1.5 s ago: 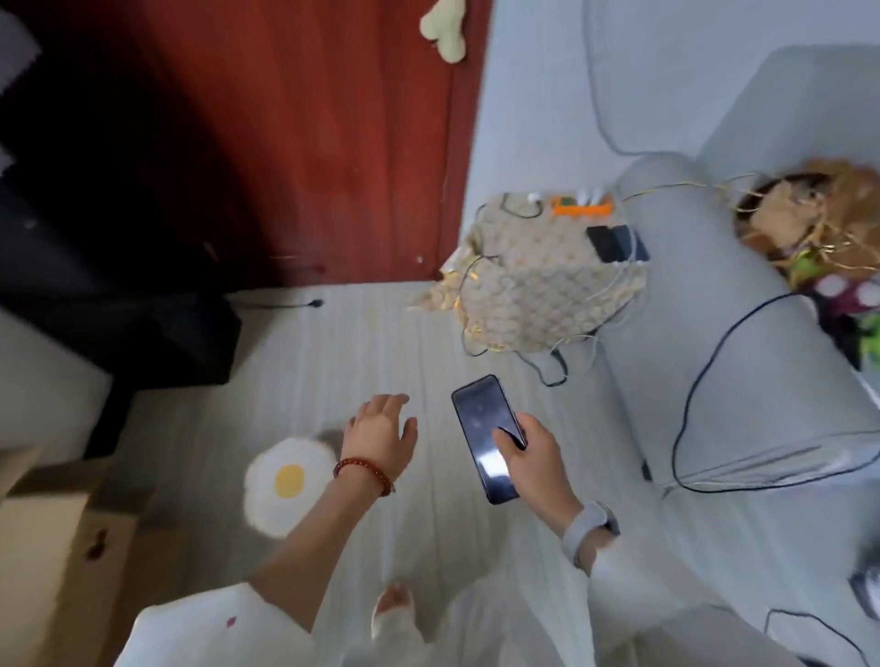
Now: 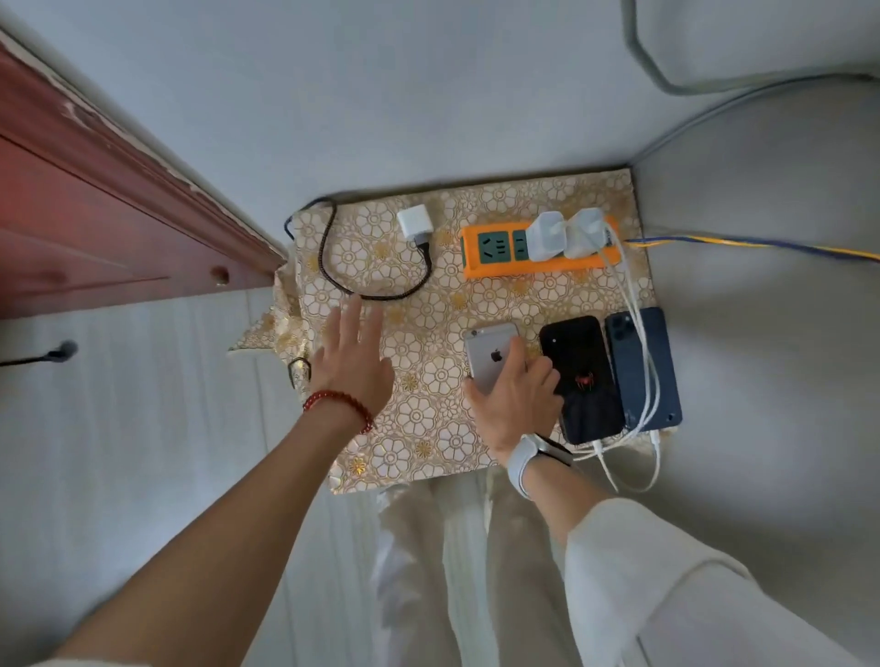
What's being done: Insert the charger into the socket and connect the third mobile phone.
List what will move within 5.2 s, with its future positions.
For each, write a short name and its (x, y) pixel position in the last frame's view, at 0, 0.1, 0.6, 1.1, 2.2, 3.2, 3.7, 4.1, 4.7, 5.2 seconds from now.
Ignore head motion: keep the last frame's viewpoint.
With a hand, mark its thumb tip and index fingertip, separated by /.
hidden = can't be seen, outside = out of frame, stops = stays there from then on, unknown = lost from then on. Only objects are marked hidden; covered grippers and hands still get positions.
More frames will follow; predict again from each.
white charger plug: (414, 223) (414, 223) (415, 277) (478, 232) (514, 238) (501, 243) stops
black braided charging cable: (344, 289) (344, 289) (339, 330) (405, 395) (382, 388) (390, 368) (367, 364) (356, 399) (135, 444) (124, 466)
left hand: (382, 354)/(373, 298) (392, 334)/(377, 278) (391, 360)/(405, 347) (406, 399)/(398, 401) (374, 399)/(376, 391) (384, 380)/(386, 375) (360, 370)/(364, 346) (331, 408)/(338, 397) (148, 478)/(156, 495) (86, 495)/(87, 510)
right hand: (467, 377)/(518, 342) (466, 382)/(519, 343) (460, 294)/(443, 317) (496, 248)/(493, 254) (537, 231)/(535, 221) (523, 234)/(518, 235) (523, 235)/(518, 237) (410, 381)/(383, 373) (337, 591)/(277, 551) (236, 616)/(236, 550)

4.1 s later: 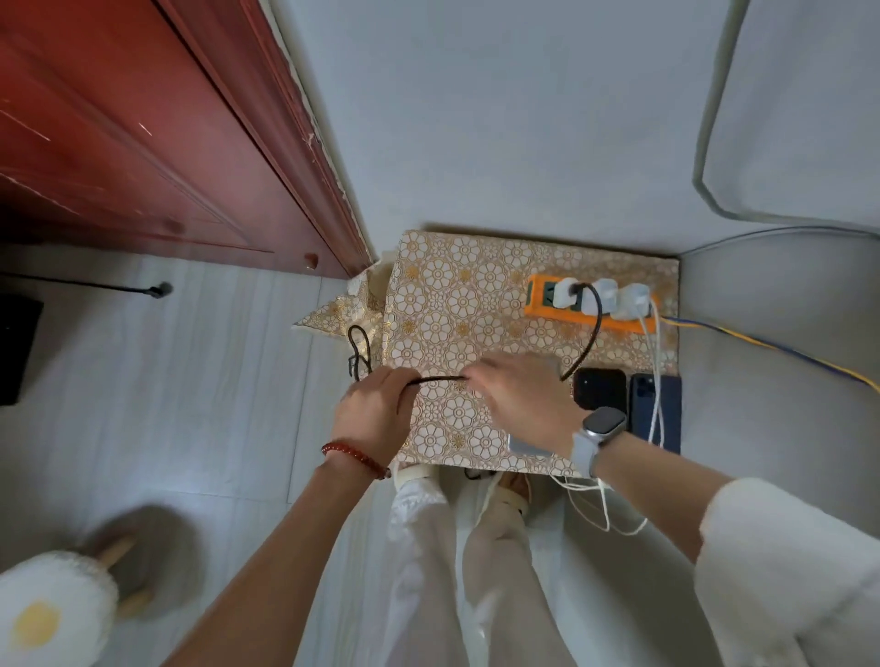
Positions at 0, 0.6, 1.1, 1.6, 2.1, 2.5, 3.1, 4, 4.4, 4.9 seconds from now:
black braided charging cable: (433, 380) (295, 365) (285, 377) (362, 484) (446, 480) (350, 558) (426, 563) (325, 554) (383, 545) (375, 544)
left hand: (413, 381)/(418, 376) (293, 391)/(304, 401) (278, 384)/(289, 391) (340, 450)/(324, 451) (466, 523)/(491, 544) (348, 603)/(369, 587) (487, 570)/(505, 604) outside (429, 542)/(458, 554) (490, 592)/(511, 602)
right hand: (477, 376)/(457, 366) (398, 508)/(358, 470) (316, 509)/(318, 466) (447, 484)/(448, 516) (550, 496)/(539, 550) (587, 537)/(602, 533) outside (553, 527)/(540, 554) outside (507, 538)/(501, 540)

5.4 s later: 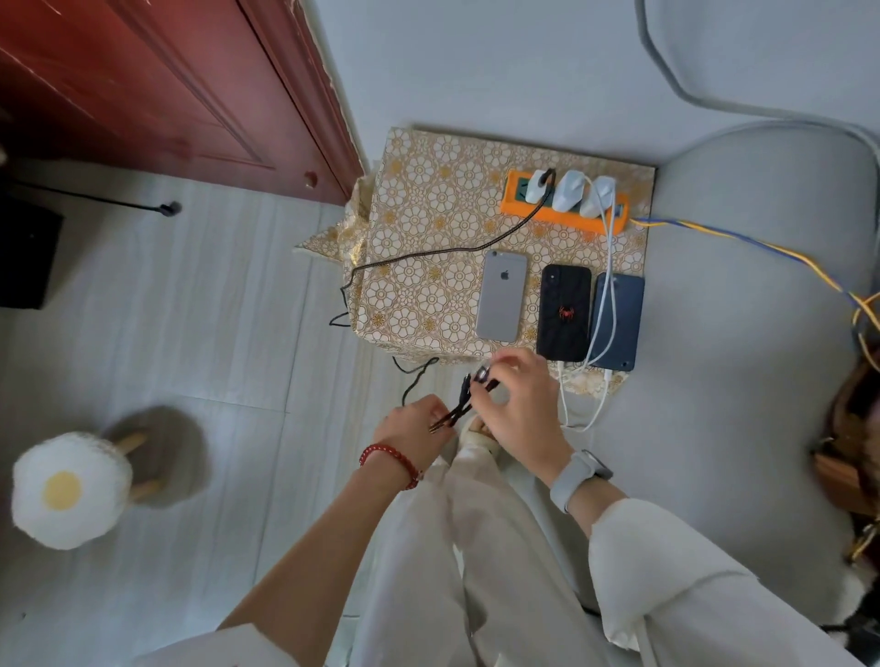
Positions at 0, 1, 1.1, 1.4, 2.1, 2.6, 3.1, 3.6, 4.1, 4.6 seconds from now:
silver iPhone: (502, 296) (505, 284) (506, 284) (506, 302) (493, 311) (494, 310) (490, 305) (488, 312) stops
black braided charging cable: (348, 309) (421, 256) (420, 255) (422, 257) (410, 258) stops
left hand: (449, 426)/(446, 417) (526, 321)/(476, 286) (523, 319)/(477, 286) (531, 314)/(494, 316) (526, 312)/(491, 324) (525, 309)/(497, 322) (525, 303)/(486, 317) (522, 312)/(488, 324) (527, 314)/(486, 326) (522, 313)/(478, 327)
right hand: (476, 385)/(486, 392) (528, 390)/(548, 359) (542, 386)/(541, 370) (538, 366)/(532, 377) (524, 361)/(529, 393) (519, 361)/(525, 387) (529, 374)/(518, 362) (530, 367)/(534, 372) (530, 370)/(532, 391) (520, 373)/(524, 399)

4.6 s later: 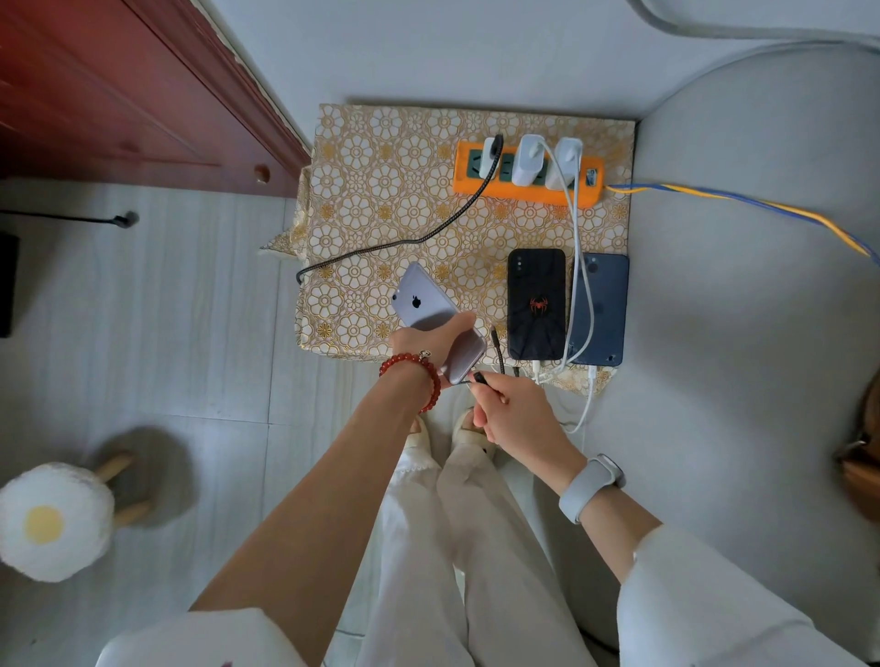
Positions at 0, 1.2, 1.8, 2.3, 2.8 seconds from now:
silver iPhone: (436, 316) (460, 318) (484, 295) stops
black braided charging cable: (330, 260) (340, 258) (364, 248) (364, 248) (334, 307)
left hand: (477, 314)/(434, 330) (488, 348)/(433, 317) (500, 319)/(451, 297) (362, 293)/(337, 234) (326, 316)/(319, 317)
right hand: (480, 385)/(484, 417) (494, 449)/(491, 448) (549, 360)/(533, 347) (487, 362)/(470, 323) (479, 354)/(467, 328)

